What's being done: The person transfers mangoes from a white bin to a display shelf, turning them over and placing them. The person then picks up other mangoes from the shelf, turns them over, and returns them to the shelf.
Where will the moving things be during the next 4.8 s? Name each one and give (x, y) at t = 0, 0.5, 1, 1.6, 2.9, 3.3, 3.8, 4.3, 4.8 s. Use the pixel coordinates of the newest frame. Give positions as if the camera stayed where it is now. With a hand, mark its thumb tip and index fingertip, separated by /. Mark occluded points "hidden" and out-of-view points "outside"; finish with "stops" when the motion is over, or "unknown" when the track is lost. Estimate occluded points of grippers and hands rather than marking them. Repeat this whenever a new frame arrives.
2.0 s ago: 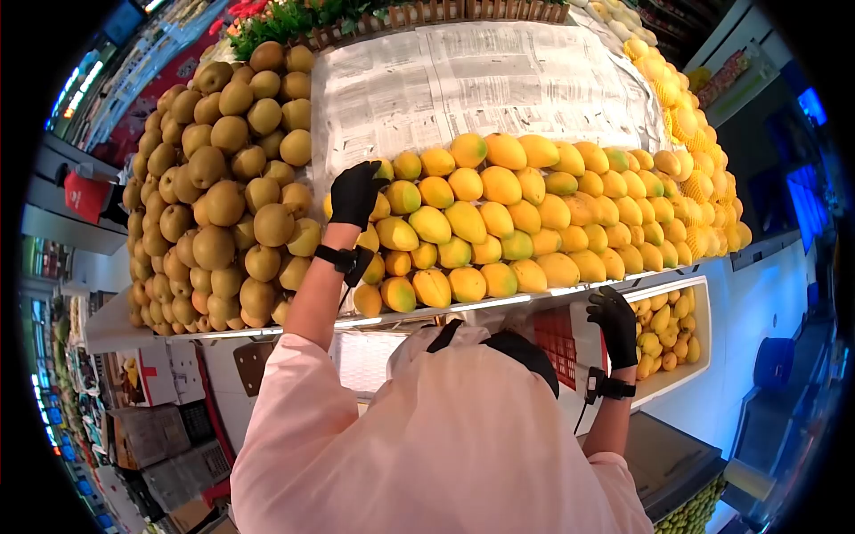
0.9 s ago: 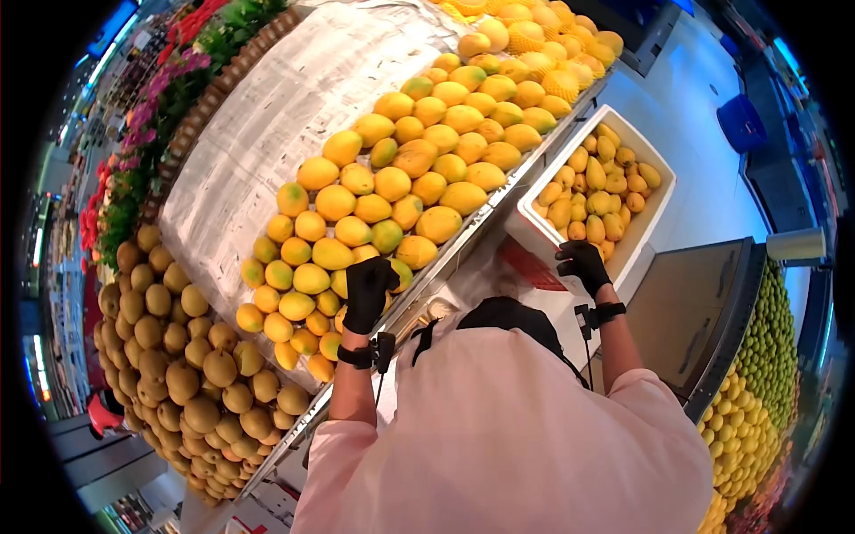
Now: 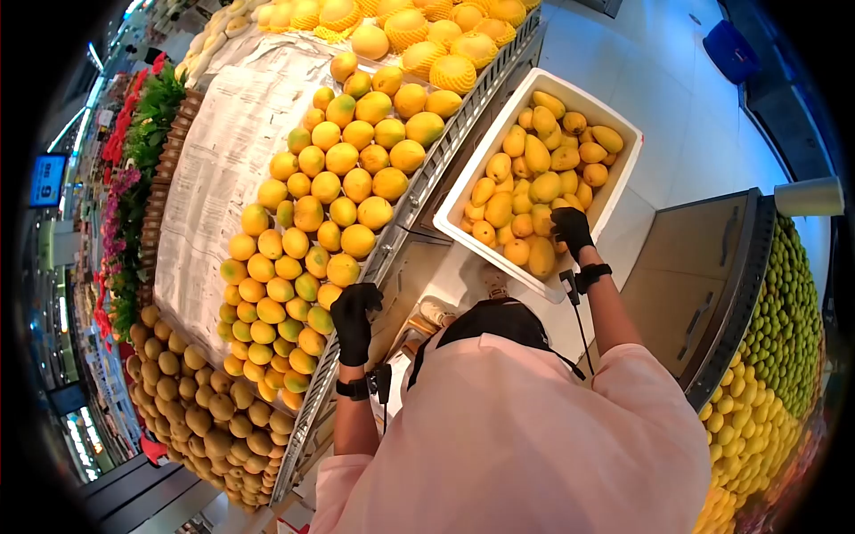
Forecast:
yellow mango with dark streaks: (537, 155) (537, 155) (531, 148) (520, 150) (411, 236) (388, 256) (330, 276) (293, 290) (237, 337)
left hand: (360, 288)/(377, 296) (358, 312)/(373, 309) (359, 321)/(362, 309) (367, 306)/(367, 293) (411, 246)/(406, 233) (425, 275)/(397, 250) (367, 269)/(350, 260) (315, 292)/(293, 280) (245, 333)/(235, 326)
right hand: (553, 215)/(552, 212) (534, 167)/(548, 160) (523, 163)/(541, 150) (516, 159)/(520, 157) (442, 242)/(433, 202) (433, 254)/(420, 234) (442, 245)/(429, 236) (420, 249)/(411, 244) (363, 266)/(361, 262)

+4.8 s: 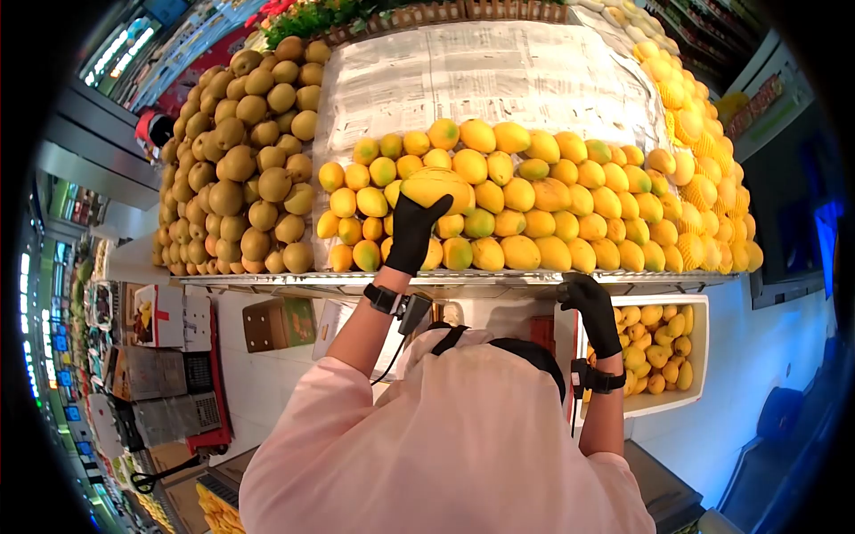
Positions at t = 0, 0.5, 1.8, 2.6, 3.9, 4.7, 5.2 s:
yellow mango with dark streaks: (436, 191) (324, 144) (340, 145) stops
left hand: (450, 201)/(441, 182) (330, 145)/(316, 134) (343, 152)/(344, 126) (347, 152)/(341, 129) (341, 160)/(339, 132) (332, 190)/(327, 162) (347, 184)/(345, 176)
right hand: (571, 288)/(566, 281) (530, 255)/(526, 248) (511, 253)/(508, 244) (515, 257)/(513, 249) (509, 265)/(508, 257) (508, 266)/(506, 259) (522, 273)/(520, 270)

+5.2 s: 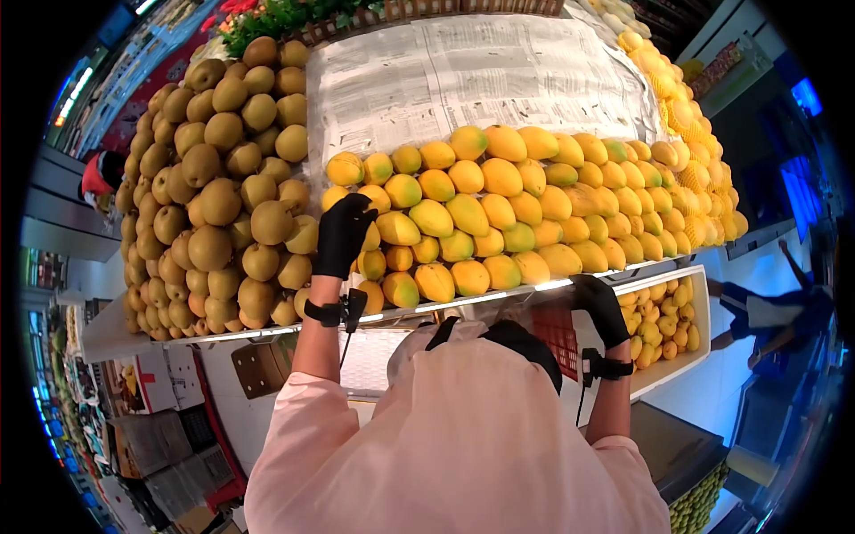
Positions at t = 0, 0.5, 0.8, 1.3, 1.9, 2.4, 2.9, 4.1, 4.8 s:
yellow mango with greenish tinge: hidden hidden hidden (650, 356) (650, 356) (650, 356) (658, 341) (700, 329) (691, 324)
left hand: (373, 212)/(367, 203) (458, 233)/(448, 240) (483, 250)/(468, 265) (569, 251)/(559, 271) (592, 263)/(591, 286) (602, 272)/(602, 294) (555, 293)/(540, 301) (635, 300)/(632, 307) (672, 329)/(671, 300)
right hand: (580, 286)/(573, 281) (594, 298)/(588, 311) (616, 313)/(608, 309) (641, 355)/(636, 357) (635, 370)/(637, 371) (647, 347)/(649, 348) (652, 319)/(652, 325) (697, 330)/(686, 316) (681, 322)/(673, 306)

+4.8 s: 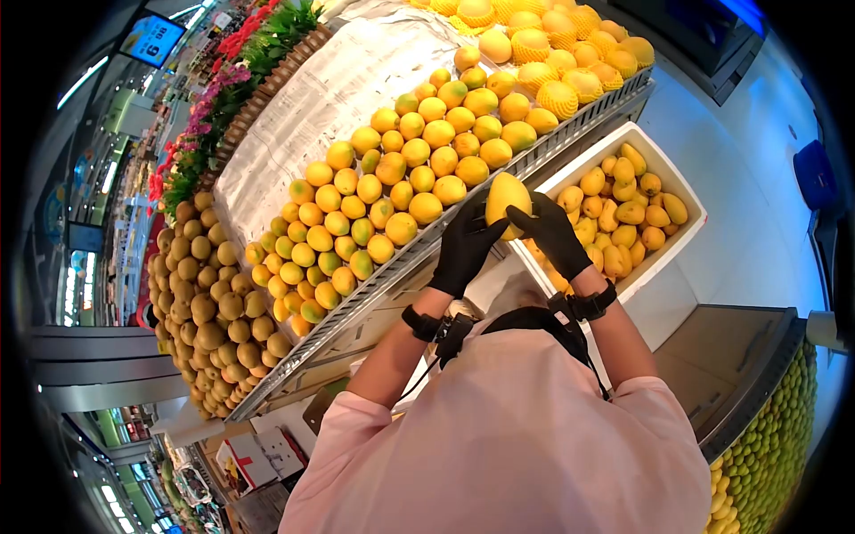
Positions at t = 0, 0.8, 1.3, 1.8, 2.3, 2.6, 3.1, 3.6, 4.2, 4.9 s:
yellow mango with greenish tinge: (508, 206) (468, 189) (479, 202) (453, 202) (415, 199) (431, 178) (441, 88) (427, 40) (441, 53) (435, 55)
left hand: (504, 224)/(490, 194) (500, 222)/(490, 193) (479, 210)/(478, 195) (451, 212)/(446, 203) (378, 216)/(386, 204) (336, 218)/(343, 206) (314, 210)/(324, 198) (305, 213)/(315, 201) (313, 220)/(321, 208) (315, 222)/(322, 213)
right hand: (511, 210)/(516, 197) (547, 214)/(538, 205) (491, 229)/(499, 184) (447, 221)/(459, 182) (420, 195)/(417, 191) (426, 199)/(430, 178) (453, 88)/(443, 93) (425, 36)/(428, 33) (430, 55)/(441, 41) (434, 53)/(439, 40)

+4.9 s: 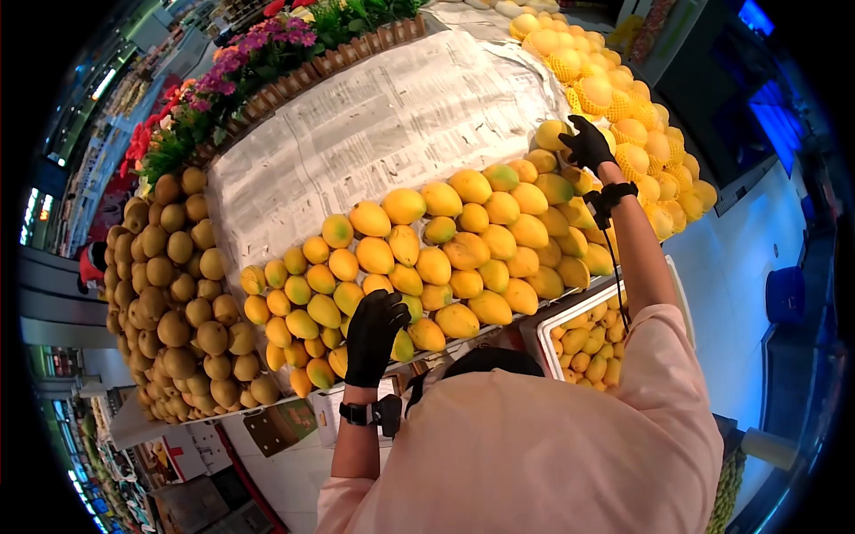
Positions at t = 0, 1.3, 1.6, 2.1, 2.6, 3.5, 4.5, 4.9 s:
golden yellow mango: hidden hidden hidden (580, 395) (580, 395) (579, 396) (619, 370) (613, 348)
left hand: (383, 312)/(391, 298) (346, 306)/(345, 329) (356, 312)/(355, 337) (421, 306)/(419, 323) (464, 330)/(463, 355) (455, 371)/(453, 385) (500, 376)/(500, 383) (567, 357)/(572, 350)
right hand: (560, 139)/(566, 122) (577, 362)/(575, 359) (576, 378)/(573, 379) (585, 393)/(590, 389) (628, 374)/(628, 370) (587, 387)/(587, 386) (627, 375)/(620, 362) (620, 364)/(614, 338)

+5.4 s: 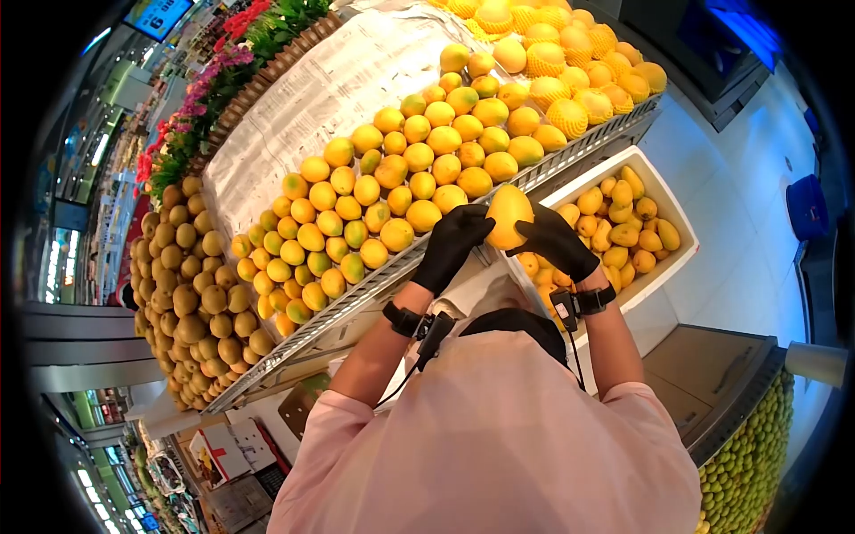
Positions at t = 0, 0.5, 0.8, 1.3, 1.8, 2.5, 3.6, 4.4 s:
golden yellow mango: (509, 216) (493, 207) (464, 206) (450, 206) (474, 208) (487, 218) (407, 215) (404, 165)
left hand: (488, 226)/(486, 211) (495, 225)/(486, 206) (490, 232)/(484, 211) (489, 241)/(474, 215) (476, 228)/(467, 201) (492, 245)/(479, 211) (405, 239)/(387, 197) (348, 226)/(339, 194)
right hand: (520, 223)/(509, 206) (514, 216)/(508, 198) (523, 218)/(512, 202) (524, 217)/(514, 207) (497, 224)/(494, 203) (497, 228)/(499, 202) (404, 234)/(412, 192) (400, 166)/(408, 153)

